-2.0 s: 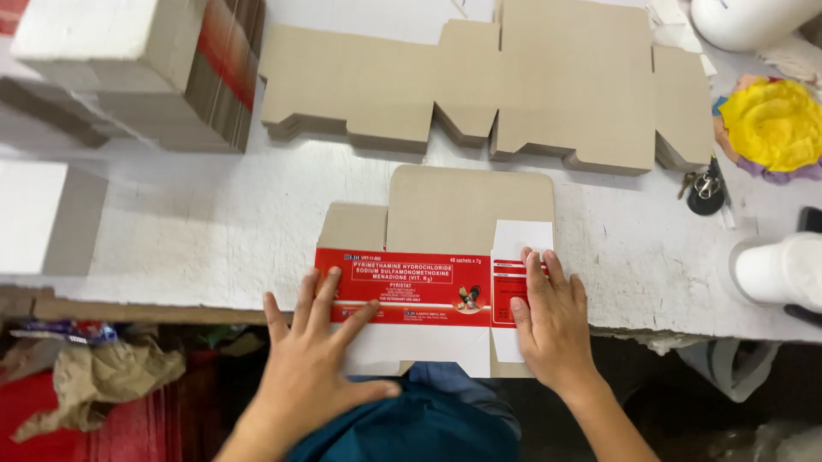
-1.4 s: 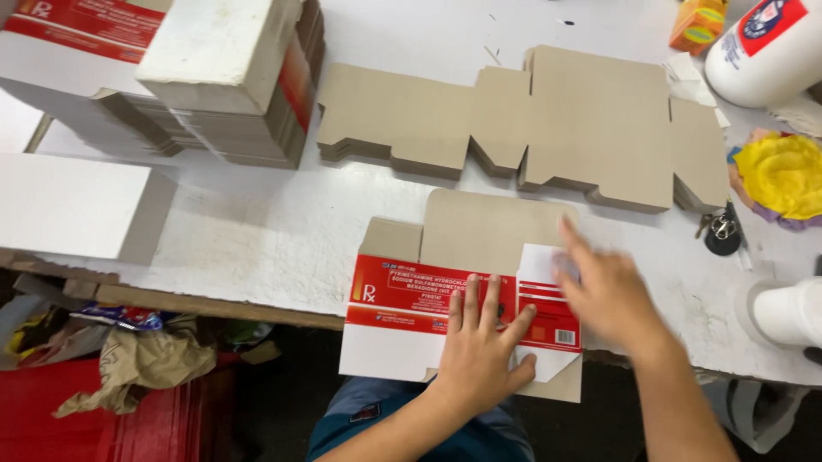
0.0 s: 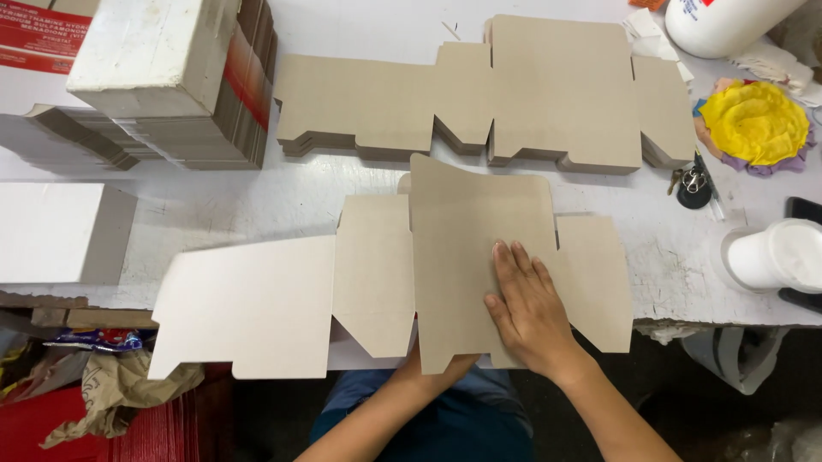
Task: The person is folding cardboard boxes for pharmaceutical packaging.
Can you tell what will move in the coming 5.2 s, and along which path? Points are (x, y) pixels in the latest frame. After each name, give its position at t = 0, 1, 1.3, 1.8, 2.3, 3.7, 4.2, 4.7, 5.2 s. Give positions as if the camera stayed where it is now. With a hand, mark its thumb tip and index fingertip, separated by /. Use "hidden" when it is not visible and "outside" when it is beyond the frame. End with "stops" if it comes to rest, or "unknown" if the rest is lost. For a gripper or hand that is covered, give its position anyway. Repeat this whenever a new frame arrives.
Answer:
red and white cardboard carton: (430, 280) (464, 272) (464, 272) (466, 275) (464, 272) (455, 277) (456, 276) (452, 273) (443, 275)
left hand: (489, 330)/(489, 301) (385, 329)/(379, 282) (387, 328)/(377, 280) (393, 381)/(373, 289) (395, 385)/(374, 292) (393, 389)/(377, 306) (393, 384)/(376, 303) stops
right hand: (487, 296)/(500, 244) (495, 294)/(525, 234) (494, 293)/(524, 234) (744, 278)/outside (758, 274)/(819, 259) (513, 277)/(498, 264) (542, 338)/(527, 316) (572, 314)/(606, 247) (536, 319)/(566, 256)

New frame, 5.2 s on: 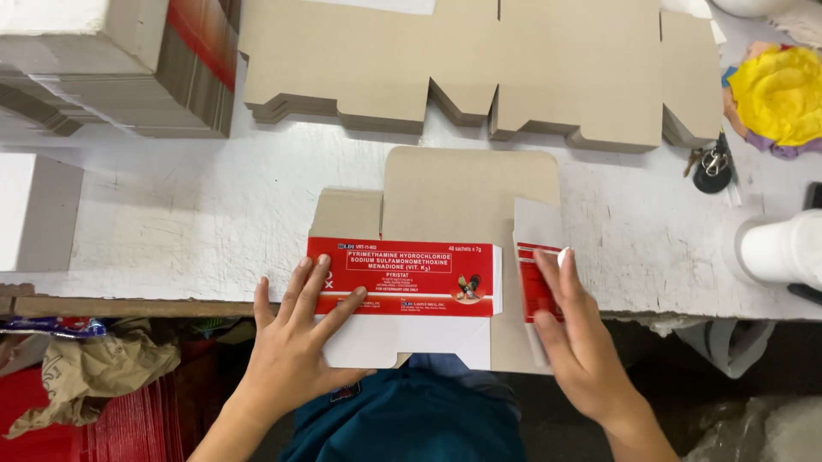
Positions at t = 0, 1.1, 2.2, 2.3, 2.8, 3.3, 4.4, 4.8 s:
red and white cardboard carton: (437, 263) (433, 263) (422, 272) (366, 333) hidden hidden hidden hidden
red and white cardboard carton: (501, 62) (501, 62) (501, 142) (446, 259) (419, 275) (405, 264) (451, 260) (448, 264)
left hand: (377, 375)/(363, 295) (479, 344)/(474, 279) (511, 331)/(503, 272) (501, 331)/(498, 294) (498, 319)/(501, 286) (382, 324)/(381, 289) (388, 390)/(375, 295) (378, 390)/(369, 305)
right hand: (539, 317)/(578, 250) (513, 291)/(543, 239) (569, 217)/(561, 192) (501, 356)/(479, 331) (496, 286)/(513, 231) (493, 281)/(524, 224) (517, 282)/(540, 213) (520, 274)/(498, 254)

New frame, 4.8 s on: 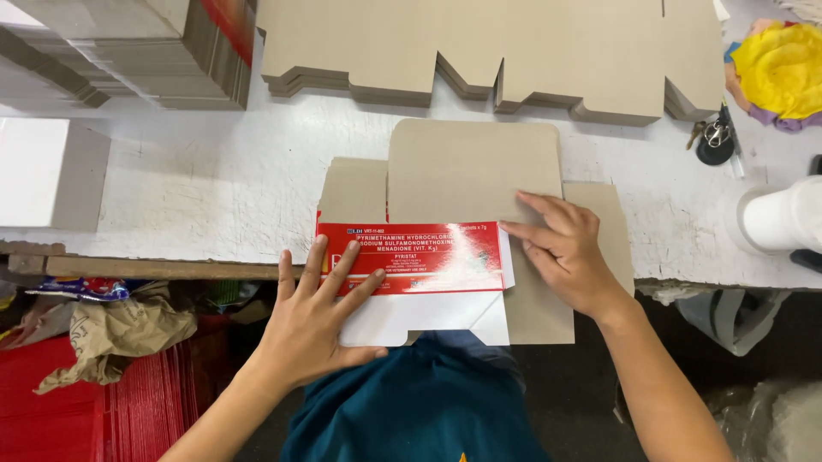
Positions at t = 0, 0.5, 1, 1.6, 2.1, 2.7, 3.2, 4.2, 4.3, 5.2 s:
red and white cardboard carton: (456, 237) (453, 237) (454, 231) (444, 231) (442, 224) (438, 235) (435, 236) hidden hidden hidden
red and white cardboard carton: (503, 45) (503, 45) (503, 45) (503, 45) (503, 45) (503, 45) (521, 32) (427, 240) (426, 237) (460, 231)
left hand: (388, 357)/(379, 277) (387, 355)/(380, 277) (387, 353)/(378, 270) (381, 342)/(376, 260) (386, 351)/(379, 253) (510, 291)/(508, 238) (507, 291)/(507, 239) (485, 286)/(486, 250) (482, 288)/(480, 250) (376, 290)/(366, 235)
right hand: (526, 247)/(504, 228) (530, 249)/(504, 235) (624, 264)/(621, 228) (518, 256)/(540, 206) (515, 257)/(536, 204) (527, 164)/(552, 86) (565, 78)/(578, 22) (477, 274)/(502, 208) (479, 273)/(499, 210) (491, 262)/(544, 187)

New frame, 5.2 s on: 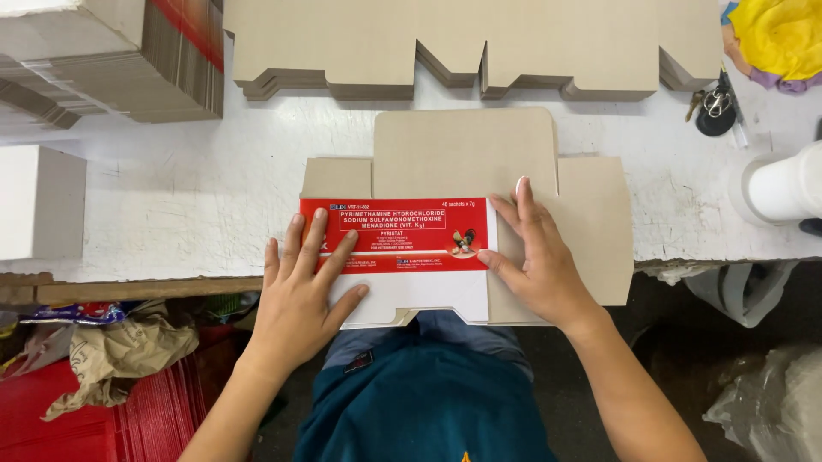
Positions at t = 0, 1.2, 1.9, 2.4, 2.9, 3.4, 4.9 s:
red and white cardboard carton: (447, 225) (451, 226) (451, 231) (442, 232) (438, 230) (437, 229) (412, 227)
left hand: (366, 290)/(352, 234) (383, 342)/(365, 249) (381, 347)/(365, 262) (382, 351)/(369, 267) (383, 351)/(370, 269) (383, 348)/(369, 267) (495, 293)/(491, 233)
right hand: (481, 255)/(528, 174) (779, 219)/outside outside (517, 242)/(503, 219) (510, 227)/(493, 215) (533, 301)/(506, 289) (498, 255)/(522, 200)

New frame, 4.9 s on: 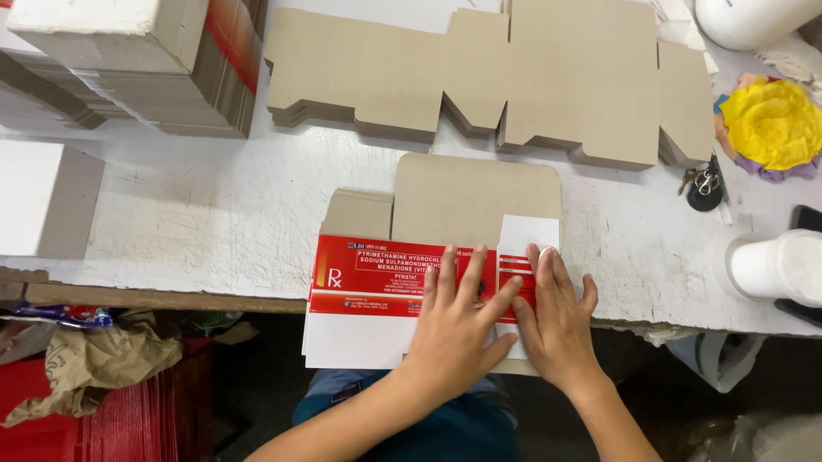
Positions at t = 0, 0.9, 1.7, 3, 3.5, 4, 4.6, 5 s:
red and white cardboard carton: (511, 77) (529, 96) (434, 279) (468, 269) (461, 270) stops
left hand: (513, 340)/(514, 281) (513, 342)/(513, 286) (503, 331)/(504, 297) (377, 319)/(373, 270) (402, 389)/(381, 292) (398, 390)/(385, 305) (395, 383)/(384, 303) (394, 386)/(381, 299)
right hand: (516, 302)/(544, 252) (598, 140)/(618, 110) (509, 299)/(531, 247) (500, 304)/(547, 240) (525, 299)/(556, 235) (533, 282)/(513, 264) (544, 323)/(512, 305) (657, 314)/(669, 260)

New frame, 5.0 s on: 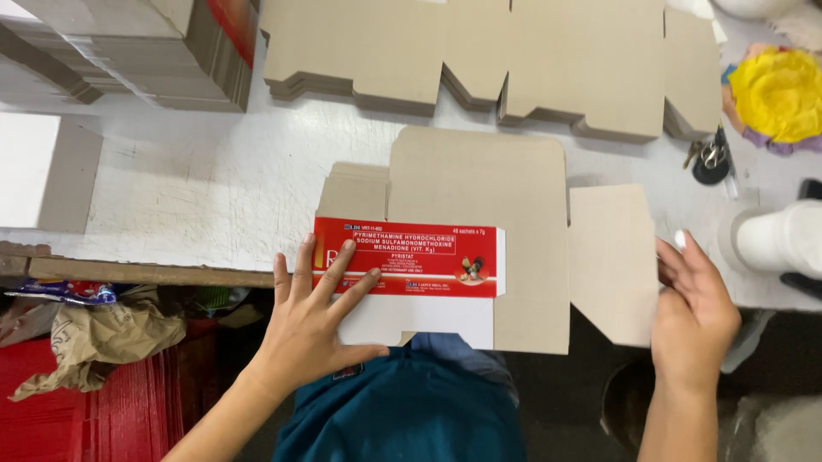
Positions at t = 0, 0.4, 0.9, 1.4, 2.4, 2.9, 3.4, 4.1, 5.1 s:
red and white cardboard carton: (456, 241) (444, 243) (443, 241) (434, 245) (437, 250) (353, 193) hidden hidden hidden
red and white cardboard carton: (511, 56) (511, 56) (511, 56) (511, 56) (526, 48) (438, 266) (419, 244) (452, 243) (452, 240)
left hand: (389, 358)/(377, 272) (387, 354)/(376, 271) (389, 355)/(376, 267) (507, 314)/(506, 258) (507, 312)/(505, 255) (492, 300)/(500, 273) (480, 300)/(482, 271) (369, 295)/(368, 246) (281, 396)/(264, 277)
right hand: (652, 288)/(666, 234) (518, 273)/(544, 223) (516, 273)/(543, 224) (520, 273)/(550, 220) (586, 73)/(599, 26) (526, 279)/(544, 225) (495, 256)/(507, 201) (514, 248)/(548, 180) (486, 272)/(528, 187)

